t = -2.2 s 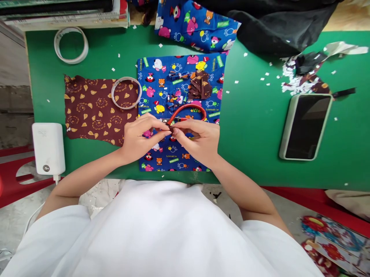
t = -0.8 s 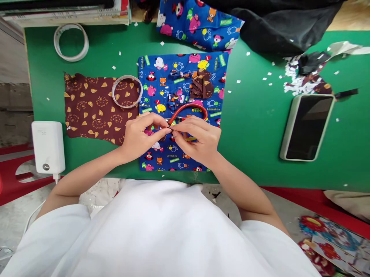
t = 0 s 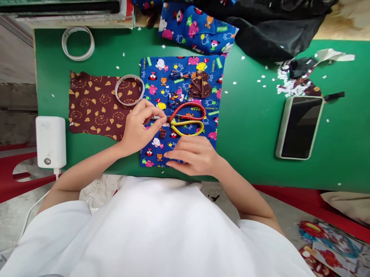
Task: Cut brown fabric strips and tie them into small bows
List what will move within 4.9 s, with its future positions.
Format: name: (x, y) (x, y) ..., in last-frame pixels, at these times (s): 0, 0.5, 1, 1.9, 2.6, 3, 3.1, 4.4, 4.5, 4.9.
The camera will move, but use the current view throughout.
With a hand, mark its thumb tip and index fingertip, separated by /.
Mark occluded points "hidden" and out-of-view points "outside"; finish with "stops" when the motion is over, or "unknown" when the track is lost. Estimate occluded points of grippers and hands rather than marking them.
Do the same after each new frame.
right hand: (167, 161)/(167, 156) (172, 162)/(173, 165) (168, 169)/(162, 168) (162, 167)/(164, 169) (164, 167)/(163, 168) (163, 168)/(162, 168) (163, 168)/(164, 168) (166, 174)/(168, 165) stops

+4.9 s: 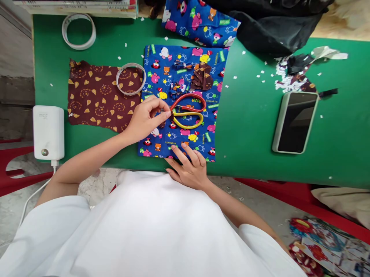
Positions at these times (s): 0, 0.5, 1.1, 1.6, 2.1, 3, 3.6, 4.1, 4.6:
scissors with red and yellow handles: (182, 112) (182, 112) (182, 112) (182, 112) (182, 112) (182, 112) (178, 108) (186, 104) (196, 93)
thin roll of white tape: (131, 79) (131, 79) (131, 79) (131, 79) (131, 79) (131, 79) (130, 76) (134, 70) (152, 81)
small folded brown fabric piece: (172, 113) (171, 115) (171, 115) (171, 114) (170, 114) (161, 95) hidden hidden hidden
left hand: (172, 113)/(167, 115) (171, 115)/(168, 117) (170, 116)/(167, 116) (169, 115)/(166, 117) (169, 115)/(166, 117) (161, 98)/(158, 100) (141, 91)/(145, 86) (137, 81)/(137, 83) (158, 95)/(151, 75)
right hand: (166, 168)/(166, 157) (165, 170)/(162, 157) (184, 174)/(194, 156) (208, 154)/(222, 127) (260, 79)/(255, 77) (246, 64)/(237, 70) (188, 113)/(178, 105) (191, 109)/(187, 107) (184, 104)/(199, 99)

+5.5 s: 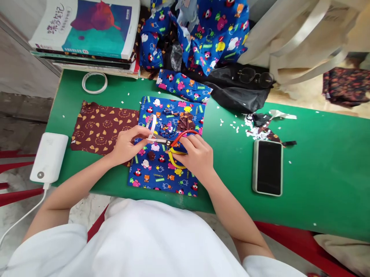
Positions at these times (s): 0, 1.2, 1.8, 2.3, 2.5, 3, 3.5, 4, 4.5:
scissors with red and yellow handles: (174, 145) (173, 148) (181, 146) (184, 146) stops
thin roll of white tape: (151, 128) (150, 128) (129, 110) stops
left hand: (150, 140)/(152, 137) (147, 139)/(151, 141) (133, 118)/(134, 119) (165, 118)/(165, 120) (182, 114)/(179, 114) (185, 116)/(180, 116) (185, 122)/(181, 121) (186, 129)/(184, 129) (185, 126)/(184, 126)
right hand: (170, 147)/(178, 144) (171, 148)/(181, 150) (184, 150)/(187, 145) (191, 122)/(192, 123) (188, 121)/(190, 123) (197, 117)/(193, 119) (187, 122)/(190, 121) stops

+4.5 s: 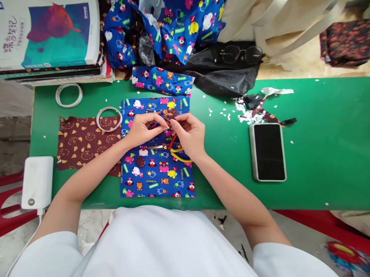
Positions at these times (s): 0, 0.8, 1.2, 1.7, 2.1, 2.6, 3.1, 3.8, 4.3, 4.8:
right hand: (170, 121)/(173, 123) (168, 124)/(171, 124) (172, 122)/(171, 124) (170, 122)/(171, 125) (170, 124)/(168, 123) (170, 123)/(168, 124) (169, 124)/(167, 125) (169, 125)/(167, 125) (170, 124)/(168, 125) (169, 129)/(169, 136)

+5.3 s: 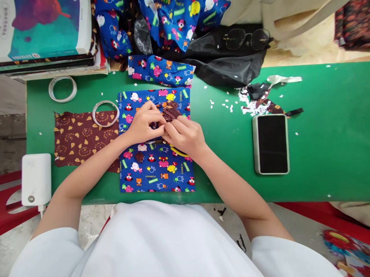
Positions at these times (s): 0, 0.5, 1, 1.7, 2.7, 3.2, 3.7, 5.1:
small brown fabric strip: (165, 126) (168, 117) (167, 119) (168, 120) stops
left hand: (163, 124)/(163, 130) (165, 117)/(163, 123) (165, 117)/(161, 123) (168, 119)/(165, 123) (168, 121)/(164, 124) (167, 120)/(165, 124) (166, 119)/(165, 124) (162, 111)/(159, 119)
right hand: (164, 125)/(171, 137) (171, 118)/(169, 124) (169, 120)/(170, 126) (170, 121)/(169, 126) (170, 122)/(171, 127) (170, 123)/(170, 128) (170, 122)/(172, 127) (172, 123)/(174, 127)

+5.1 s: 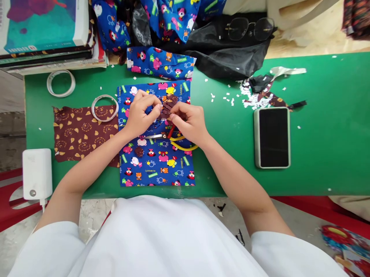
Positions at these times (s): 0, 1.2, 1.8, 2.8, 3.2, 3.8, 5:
small brown fabric strip: (167, 116) (167, 113) (171, 109) (166, 110) (165, 109) (165, 110) hidden
left hand: (161, 104)/(158, 113) (183, 75)/(190, 76) (162, 114)/(169, 114) (168, 111)/(161, 115) (168, 110)/(160, 115) (167, 110)/(162, 109) (121, 116)/(120, 110)
right hand: (172, 117)/(173, 121) (171, 114)/(172, 118) (172, 107)/(173, 113) (170, 110)/(166, 113) (169, 111)/(163, 113) (168, 113)/(163, 116) (185, 139)/(176, 132)

